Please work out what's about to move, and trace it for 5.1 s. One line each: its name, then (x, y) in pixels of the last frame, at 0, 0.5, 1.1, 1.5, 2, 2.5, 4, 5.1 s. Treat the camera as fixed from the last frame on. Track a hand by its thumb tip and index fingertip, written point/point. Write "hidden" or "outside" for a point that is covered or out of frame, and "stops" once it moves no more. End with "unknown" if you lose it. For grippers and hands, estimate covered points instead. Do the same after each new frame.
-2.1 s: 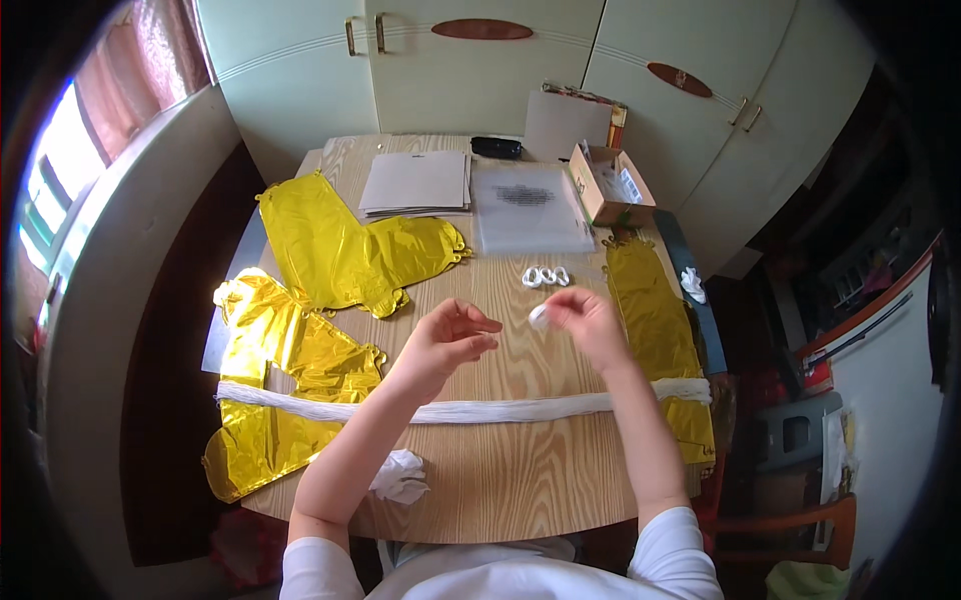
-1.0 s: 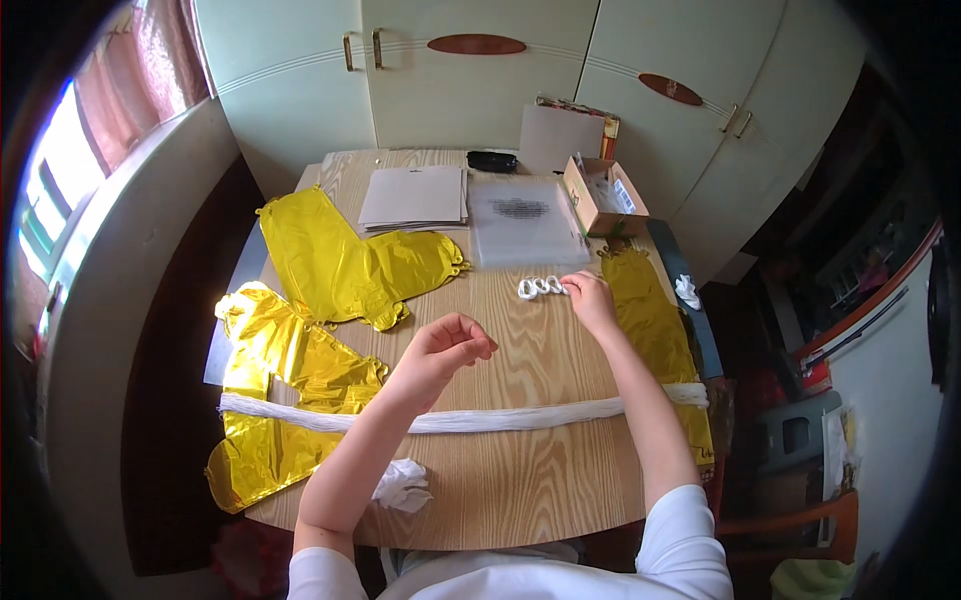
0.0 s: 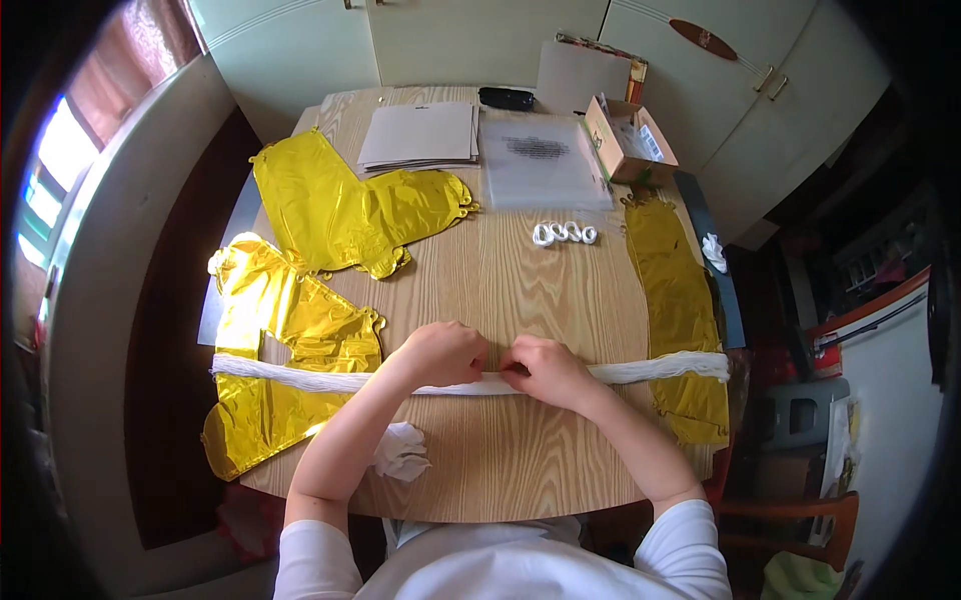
white string coil: hidden hidden (516, 348) (516, 337) (525, 343) (507, 292) (493, 357) (496, 286)
left hand: (473, 375)/(472, 369) (490, 377)/(491, 367) (510, 358)/(508, 349) (501, 355)/(501, 351) (508, 337)/(512, 341) (453, 275)/(459, 238) (429, 394)/(506, 352) (490, 323)/(506, 315)
right hand: (506, 372)/(508, 366) (508, 372)/(511, 361) (522, 361)/(519, 346) (531, 354)/(526, 335) (514, 385)/(483, 358) (526, 328)/(522, 340) (512, 335)/(521, 337) (499, 351)/(507, 351)

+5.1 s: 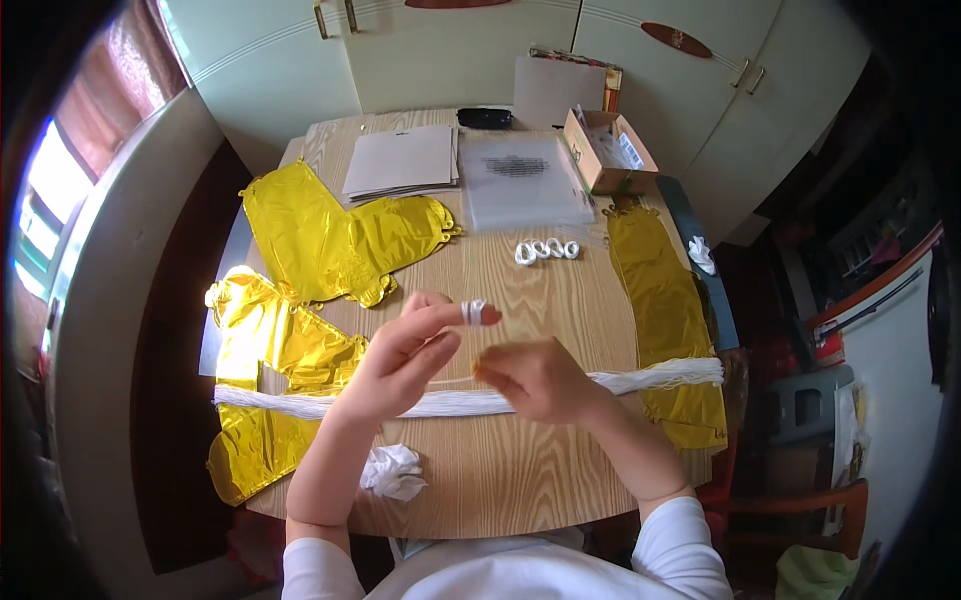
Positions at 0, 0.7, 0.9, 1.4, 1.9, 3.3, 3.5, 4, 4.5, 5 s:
white string coil: (473, 312) (484, 326) (479, 335) (493, 377) (476, 319) (482, 344) (482, 354) (490, 345) (484, 342) (500, 323)
left hand: (469, 348)/(484, 339) (460, 334)/(476, 330) (469, 370)/(487, 362) (475, 375)/(491, 369) (463, 340)/(479, 341) (482, 357)/(485, 347) (489, 366)/(470, 345) (484, 347)/(469, 325) (491, 343)/(475, 328) (495, 348)/(485, 337)
right hand: (481, 374)/(489, 373) (483, 371)/(493, 368) (480, 362)/(485, 359) (493, 350)/(497, 351) (480, 359)/(481, 356) (502, 349)/(488, 332) (498, 356)/(487, 342) (502, 355)/(500, 332) (497, 340)/(492, 335) (516, 314)/(514, 309)

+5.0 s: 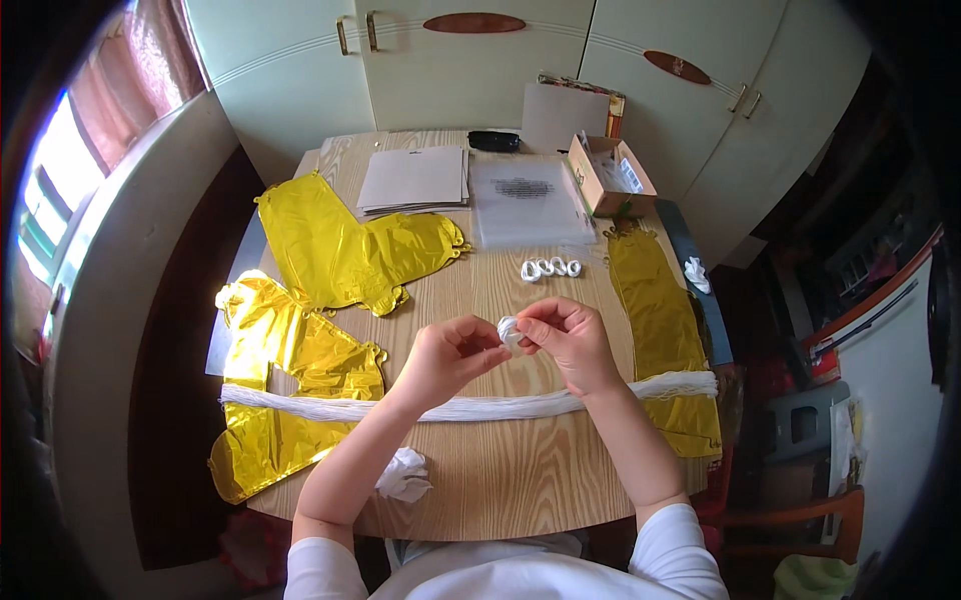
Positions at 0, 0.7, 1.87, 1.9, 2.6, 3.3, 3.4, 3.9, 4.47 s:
white string coil: (509, 330) (495, 335) (545, 283) stops
left hand: (503, 355)/(494, 344) (496, 348)/(500, 345) (470, 310)/(470, 310) (470, 310)/(470, 310) (467, 309)/(467, 310) (458, 303)/(464, 308) (461, 302)/(466, 307) (466, 379)/(467, 375) (477, 400)/(479, 394)
right hand: (524, 322)/(522, 317) (519, 335)/(517, 328) (557, 292)/(553, 283) (557, 290)/(555, 280) (551, 284)/(548, 273) (533, 283)/(523, 261) (535, 284)/(527, 260) (496, 387)/(497, 383) (503, 398)/(503, 390)

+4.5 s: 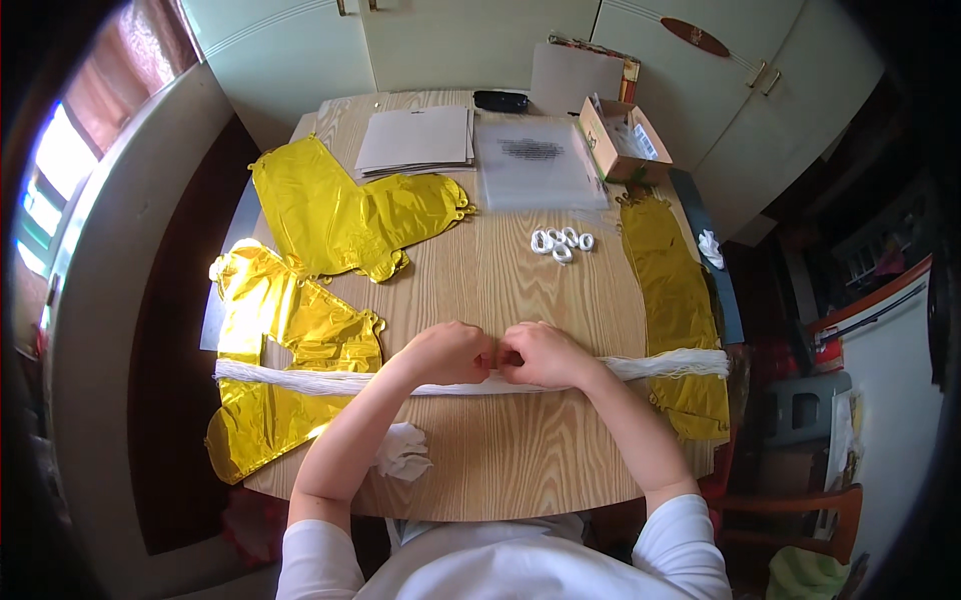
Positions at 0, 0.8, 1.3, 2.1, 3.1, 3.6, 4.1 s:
white string coil: hidden (506, 343) (513, 334) (541, 295) (520, 284) (535, 306) (542, 304)
left hand: (480, 372)/(482, 365) (499, 359)/(495, 353) (484, 321)/(491, 333) (482, 311)/(480, 314) (416, 309)/(434, 327) (458, 306)/(489, 309) (460, 299)/(469, 302)
right hand: (507, 370)/(508, 362) (515, 352)/(509, 346) (517, 363)/(495, 353) (591, 283)/(578, 304) (578, 258)/(572, 273) (579, 252)/(572, 264) (608, 316)/(595, 321)

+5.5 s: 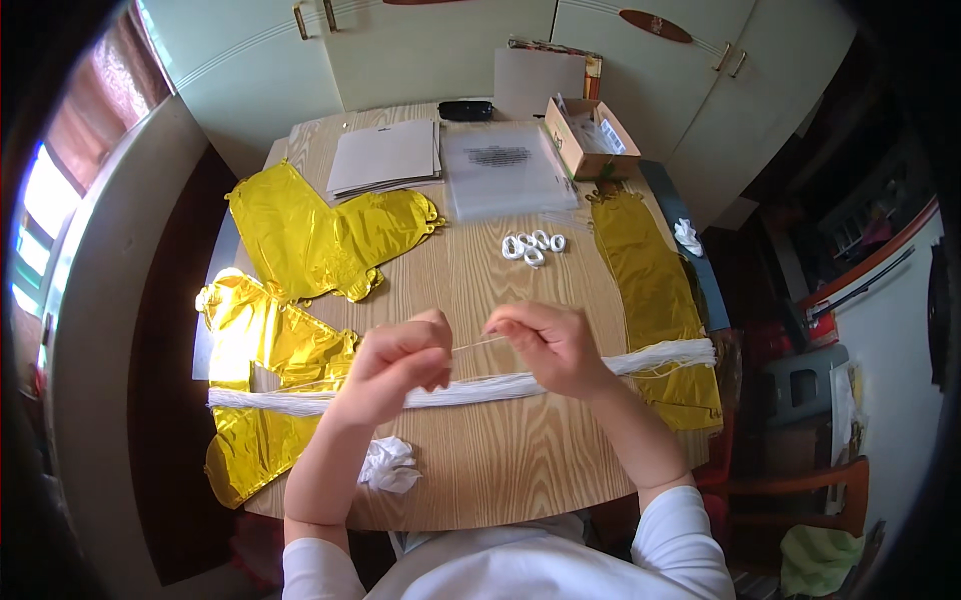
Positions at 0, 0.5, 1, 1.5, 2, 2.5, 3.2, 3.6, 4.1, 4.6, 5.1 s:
white string coil: (468, 345) (460, 303) (446, 377) (472, 352) (462, 324) (490, 342) (472, 309) (484, 330) (474, 310) (490, 339) (485, 343)
left hand: (430, 357)/(440, 372) (452, 329)/(458, 345) (431, 371)/(453, 382) (442, 335)/(463, 340) (458, 335)/(472, 349) (469, 349)/(485, 350) (464, 334)/(475, 321) (477, 353)/(497, 337) (471, 327)/(488, 304) (484, 344)/(503, 333) (482, 350)/(475, 338)
right hand: (501, 323)/(493, 326) (472, 376)/(477, 375) (485, 351)/(490, 354) (480, 371)/(490, 368) (474, 360)/(482, 360) (504, 332)/(509, 332) (473, 363)/(480, 359) (501, 329)/(487, 319) (487, 333)/(482, 321) (513, 336)/(484, 319) (496, 340)/(481, 330)

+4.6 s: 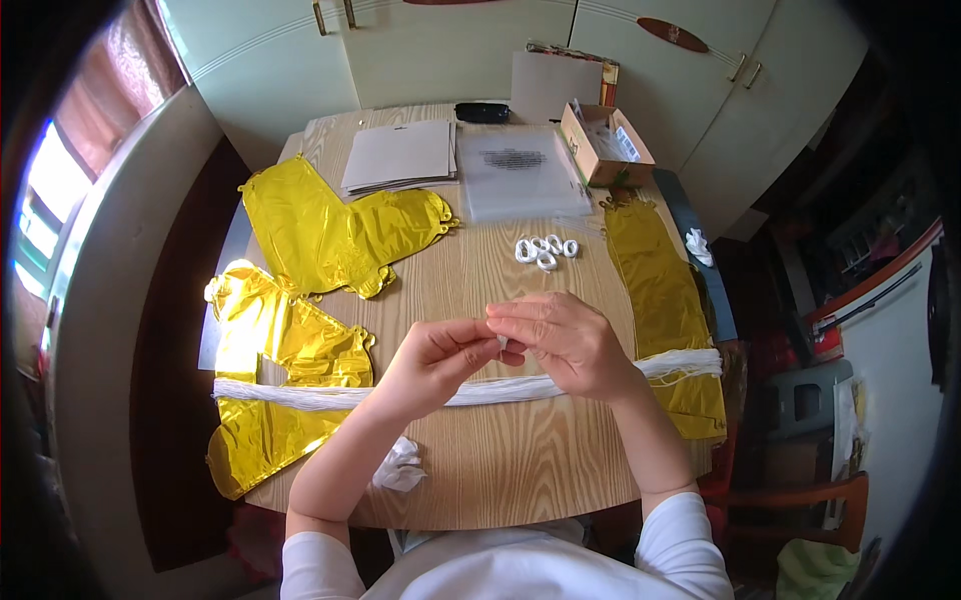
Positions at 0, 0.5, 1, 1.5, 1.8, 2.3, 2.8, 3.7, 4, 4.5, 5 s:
white string coil: (502, 342) (496, 346) (499, 331) (527, 303) (573, 263) (564, 262) stops
left hand: (494, 347)/(514, 337) (492, 352)/(486, 340) (493, 351)/(479, 306) (485, 315)/(477, 307) (479, 307)/(477, 303) (474, 309)/(473, 304) (470, 304)/(471, 300) (457, 375)/(458, 370) (456, 381)/(459, 377) stops
right hand: (524, 340)/(497, 322) (506, 343)/(491, 332) (517, 326)/(504, 314) (539, 294)/(532, 291) (579, 258)/(581, 258) (573, 251)/(576, 251) (562, 262)/(564, 255) (487, 375)/(482, 369) (486, 378)/(483, 373) (480, 379)/(479, 374) (475, 374)/(478, 364)

